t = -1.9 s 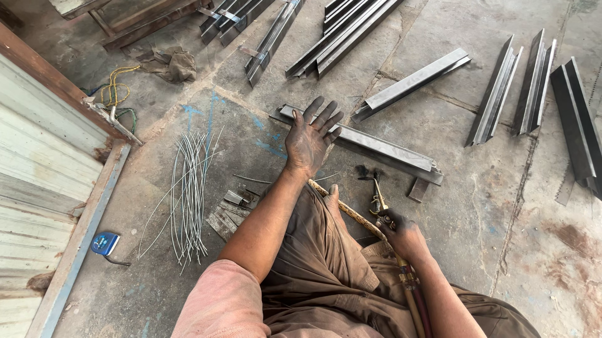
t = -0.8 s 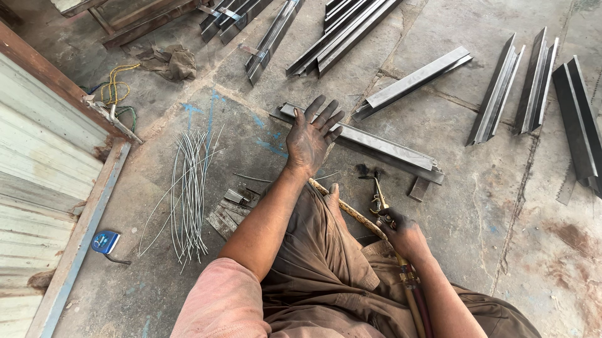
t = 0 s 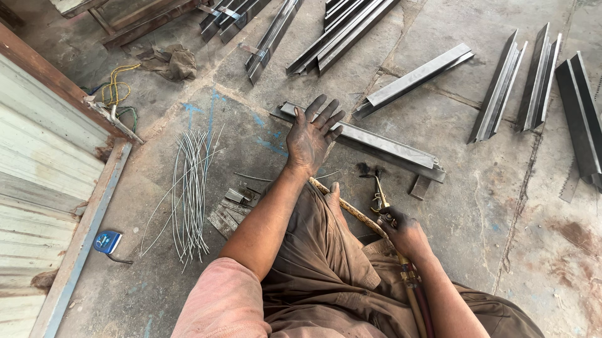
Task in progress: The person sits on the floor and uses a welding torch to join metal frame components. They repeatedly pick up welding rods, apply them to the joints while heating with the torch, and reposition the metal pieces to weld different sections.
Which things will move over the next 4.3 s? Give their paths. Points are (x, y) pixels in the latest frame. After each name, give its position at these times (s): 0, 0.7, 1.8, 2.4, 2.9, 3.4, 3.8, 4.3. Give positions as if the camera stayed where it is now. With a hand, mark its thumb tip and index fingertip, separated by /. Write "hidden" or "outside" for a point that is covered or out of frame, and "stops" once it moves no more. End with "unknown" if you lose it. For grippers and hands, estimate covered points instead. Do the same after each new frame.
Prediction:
brass gas welding torch: (385, 205) (387, 208) (395, 207) (397, 209) stops
left hand: (295, 109)/(325, 96) (323, 115)/(342, 113) (366, 216)/(370, 209) (365, 209)/(375, 207) (376, 219)/(377, 201) (376, 217)/(375, 197) (360, 213)/(363, 205) (372, 219)/(373, 198)
right hand: (380, 222)/(384, 212) (383, 224)/(389, 213) (390, 216)/(399, 210) (391, 217)/(401, 217) (394, 218)/(401, 218) (395, 216)/(403, 216) (399, 219)/(405, 218) (394, 220)/(402, 217)

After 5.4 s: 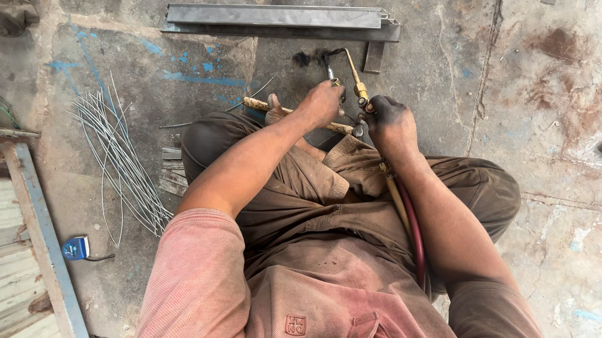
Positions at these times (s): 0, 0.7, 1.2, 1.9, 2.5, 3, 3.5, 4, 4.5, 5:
brass gas welding torch: (364, 100) (365, 103) (366, 102) (379, 81) (382, 90) (372, 88) (367, 88) (368, 86) stops
metal spark lighter with yellow ring: (334, 82) (333, 85) (332, 83) (335, 98) stops
left hand: (342, 116)/(340, 89) (338, 119)/(338, 93) (335, 118)/(337, 96) (373, 93)/(376, 73) (381, 87)/(404, 73) (365, 94)/(391, 72) (371, 93)/(382, 75) (371, 93)/(381, 71) (371, 94)/(383, 71) (374, 93)/(387, 70)
right hand: (363, 114)/(372, 110) (363, 115)/(372, 110) (364, 114)/(372, 107) (384, 97)/(385, 86) (380, 110)/(382, 103) (375, 104)/(379, 92) (372, 103)/(376, 90) (374, 101)/(376, 90) (376, 101)/(379, 88) (379, 100)/(383, 89)

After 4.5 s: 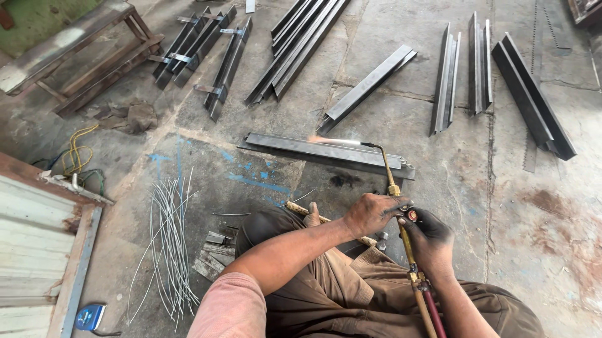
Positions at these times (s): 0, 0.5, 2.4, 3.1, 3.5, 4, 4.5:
brass gas welding torch: (398, 207) (399, 206) (457, 249) (457, 217) (469, 230) (484, 230) (481, 226)
right hand: (403, 220)/(406, 211) (406, 220)/(410, 212) (454, 257)/(467, 246) (456, 238)/(467, 229) (461, 240)/(478, 234) (478, 244)/(488, 234) (478, 240)/(485, 231)

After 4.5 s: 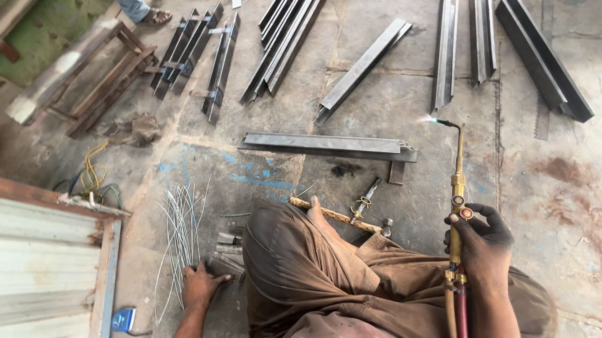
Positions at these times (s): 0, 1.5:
brass gas welding torch: (457, 202) (443, 209)
small rusty flat metal piece: (226, 268) (192, 263)
left hand: (231, 278)/(200, 264) (186, 256)/(171, 250)
right hand: (454, 216)/(463, 207) (437, 224)/(452, 209)

